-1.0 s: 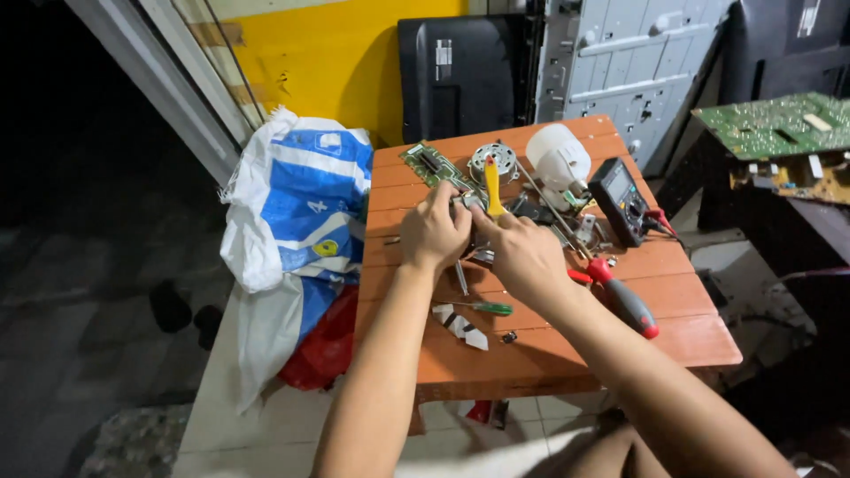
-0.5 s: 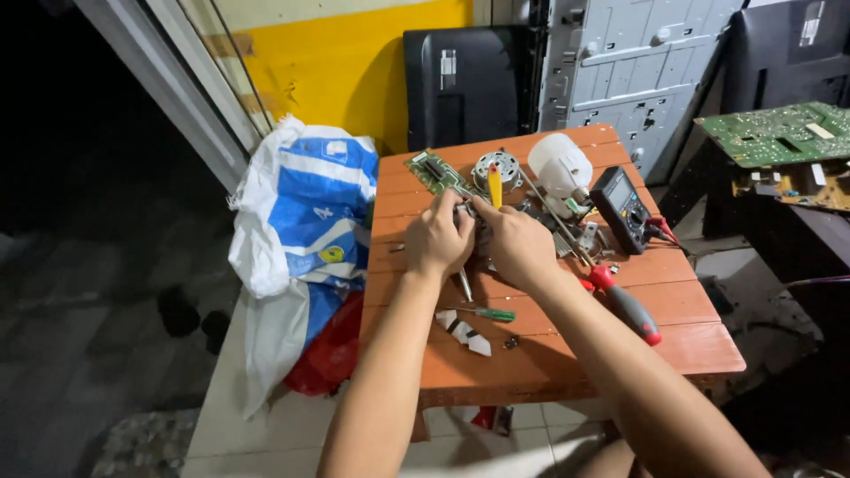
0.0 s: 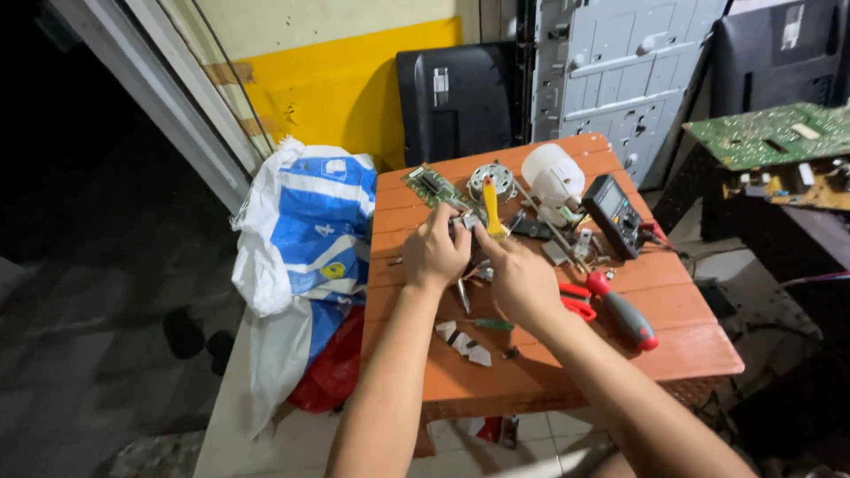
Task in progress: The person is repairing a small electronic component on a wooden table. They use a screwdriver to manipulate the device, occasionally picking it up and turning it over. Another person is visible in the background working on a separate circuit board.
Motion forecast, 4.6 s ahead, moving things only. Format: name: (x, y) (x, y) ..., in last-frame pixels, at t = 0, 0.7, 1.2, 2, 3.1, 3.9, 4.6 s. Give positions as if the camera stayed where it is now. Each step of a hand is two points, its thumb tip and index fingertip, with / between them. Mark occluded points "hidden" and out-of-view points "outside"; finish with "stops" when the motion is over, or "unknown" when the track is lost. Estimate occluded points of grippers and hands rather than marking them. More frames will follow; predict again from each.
left hand: (458, 226)/(456, 218) (460, 227)/(459, 220) (459, 227)/(456, 218) (453, 222)/(456, 217) (442, 214)/(449, 220) (442, 217)/(449, 221) (435, 215)/(440, 227)
right hand: (497, 267)/(478, 231) (506, 262)/(484, 228) (497, 244)/(475, 216) (490, 256)/(464, 217) (499, 270)/(470, 230) (497, 273)/(465, 232) (513, 276)/(478, 244)

